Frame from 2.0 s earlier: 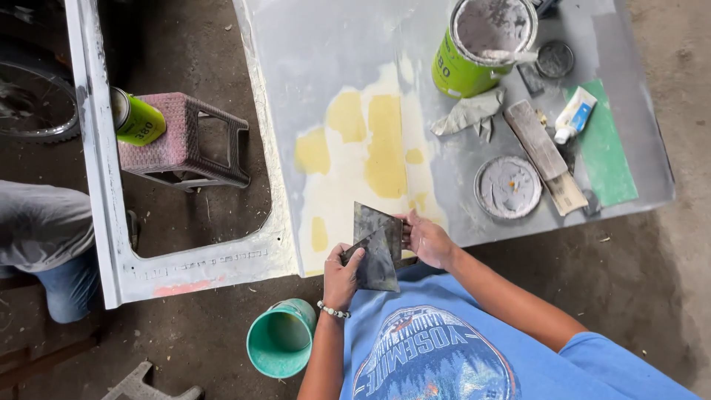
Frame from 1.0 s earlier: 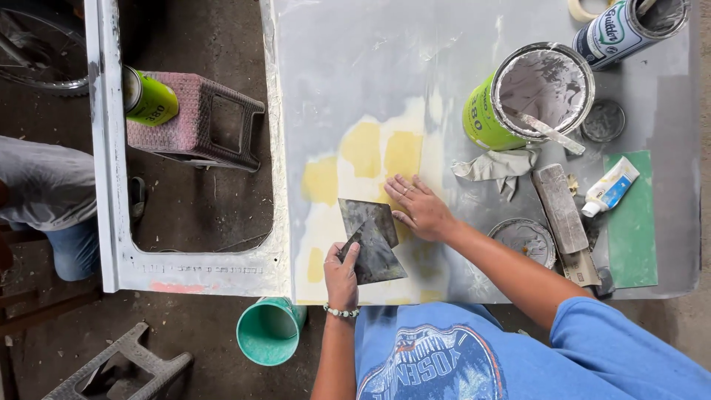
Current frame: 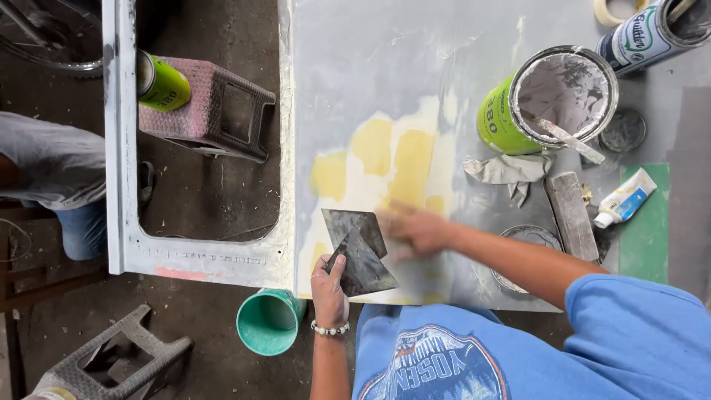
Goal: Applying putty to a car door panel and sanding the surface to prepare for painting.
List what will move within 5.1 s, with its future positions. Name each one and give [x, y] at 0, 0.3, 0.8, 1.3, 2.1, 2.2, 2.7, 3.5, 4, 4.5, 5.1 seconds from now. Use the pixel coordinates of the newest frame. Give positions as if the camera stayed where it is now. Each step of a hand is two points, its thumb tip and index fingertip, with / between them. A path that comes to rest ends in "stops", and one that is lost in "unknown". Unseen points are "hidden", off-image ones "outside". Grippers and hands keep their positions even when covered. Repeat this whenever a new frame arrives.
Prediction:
larger metal putty spreader: [353, 232] [349, 238] [352, 241] [357, 260] [345, 281] [345, 279] [345, 279] [362, 293] [353, 318] [349, 298] [347, 283]
smaller metal putty spreader: [361, 267] [357, 272] [364, 274] [372, 293] [363, 312] [363, 309] [358, 313] [370, 329] [368, 331] [369, 339] [394, 312]
left hand: [341, 258]/[340, 257] [337, 263]/[336, 263] [342, 269]/[341, 270] [350, 289]/[348, 284] [338, 311]/[336, 308] [338, 308]/[336, 306] [335, 310]/[333, 303] [350, 323]/[351, 323] [364, 323]/[354, 321] [347, 307]/[358, 287] [321, 285]/[328, 282]
right hand: [396, 250]/[378, 218] [403, 305]/[395, 276] [405, 278]/[386, 261] [369, 188]/[368, 154] [319, 208]/[309, 175] [329, 220]/[313, 192] [392, 244]/[379, 206] [379, 288]/[370, 291] [377, 352]/[361, 320] [381, 353]/[359, 327] [401, 319]/[386, 295]

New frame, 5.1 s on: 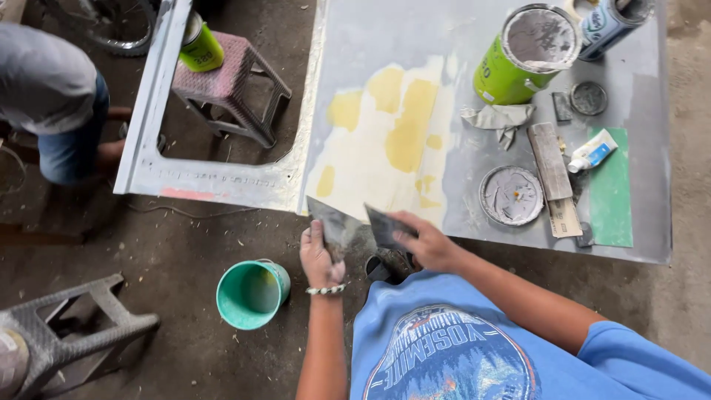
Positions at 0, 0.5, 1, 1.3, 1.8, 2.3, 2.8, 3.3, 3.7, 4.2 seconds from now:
larger metal putty spreader: [338, 227] [341, 232] [339, 231] [334, 232] [337, 221] [336, 221] [341, 224] [330, 229] stops
smaller metal putty spreader: [389, 229] [353, 256] [336, 259] [332, 260] [338, 251] [337, 252] [350, 240] [329, 266] stops
left hand: [313, 223]/[318, 225] [300, 242]/[347, 212] [299, 250]/[345, 212] [296, 255]/[334, 210] [315, 242]/[340, 206] [298, 228]/[339, 199] [330, 231]/[344, 199] [283, 246]/[333, 202] [274, 245]/[327, 203] [282, 247]/[327, 204]
right hand: [395, 234]/[382, 213] [377, 272]/[343, 254] [363, 274]/[333, 255] [358, 271]/[330, 253] [364, 259]/[337, 237] [360, 263]/[333, 236] [362, 248]/[341, 219] [359, 280]/[322, 261] [349, 279]/[315, 258] [355, 277]/[323, 257]

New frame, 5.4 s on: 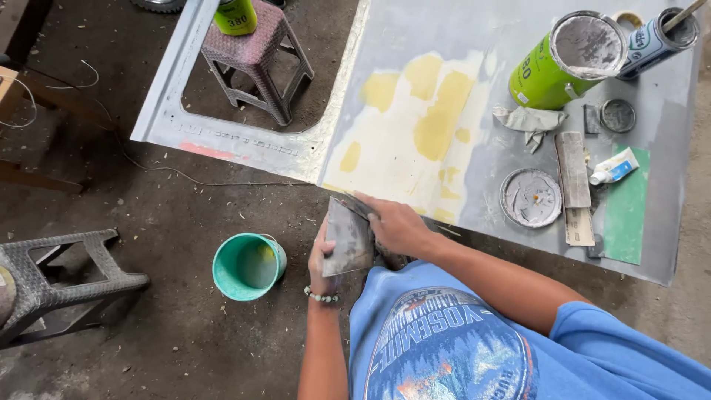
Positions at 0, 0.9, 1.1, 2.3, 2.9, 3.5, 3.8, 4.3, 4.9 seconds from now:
larger metal putty spreader: [348, 239] [333, 206] [334, 208] [331, 217] [343, 229] [333, 228] [332, 229] [318, 229] [311, 221]
smaller metal putty spreader: [355, 207] [340, 229] [341, 230] [335, 242] [341, 220] [339, 215] [336, 214] [328, 226] [327, 234]
left hand: [329, 242]/[338, 207] [307, 214]/[341, 195] [308, 220]/[337, 197] [296, 225]/[334, 197] [319, 223]/[341, 206] [303, 226]/[338, 208] [304, 227]/[337, 208] [287, 227]/[320, 203] [289, 226]/[314, 198]
right hand: [370, 215]/[354, 190] [359, 241]/[335, 219] [363, 240]/[336, 212] [360, 253]/[329, 232] [363, 238]/[338, 221] [366, 244]/[337, 225] [364, 242]/[338, 222] [366, 250]/[337, 232] [348, 235]/[319, 215]

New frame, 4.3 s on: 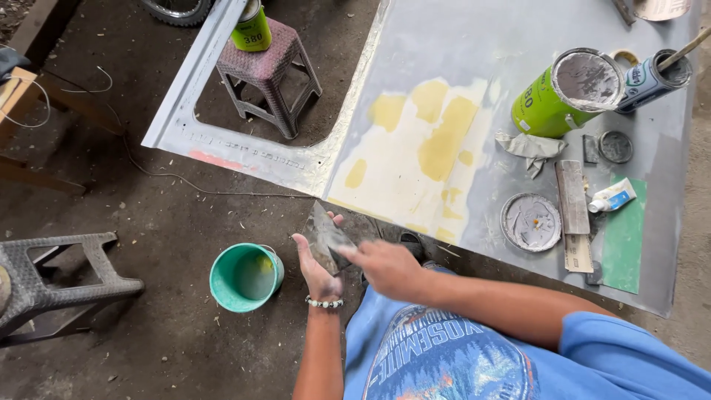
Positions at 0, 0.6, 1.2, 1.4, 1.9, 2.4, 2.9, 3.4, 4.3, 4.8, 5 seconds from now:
larger metal putty spreader: [323, 239] [317, 230] [326, 230] [333, 236] [330, 246] [335, 256] [334, 253] [332, 248] [340, 250] [341, 254] [343, 256]
smaller metal putty spreader: [333, 237] [331, 244] [337, 250] [342, 227] [346, 245] [350, 243] [354, 251] [346, 250] [354, 244] [351, 248] [359, 206]
left hand: [292, 235]/[327, 214] [295, 234]/[321, 209] [298, 236]/[326, 212] [317, 234]/[339, 213] [325, 258]/[331, 239] [319, 258]/[341, 228] [321, 256]/[340, 237] [323, 253]/[334, 219] [330, 259]/[339, 251] [335, 261]/[351, 253] [340, 269]/[344, 232]
right hand: [370, 263]/[342, 243] [353, 247]/[325, 225] [356, 247]/[328, 227] [357, 234]/[334, 211] [373, 251]/[343, 229] [380, 254]/[348, 234] [381, 263]/[353, 241] [372, 258]/[346, 234] [373, 252]/[350, 225] [367, 246]/[342, 221] [373, 226]/[357, 202]

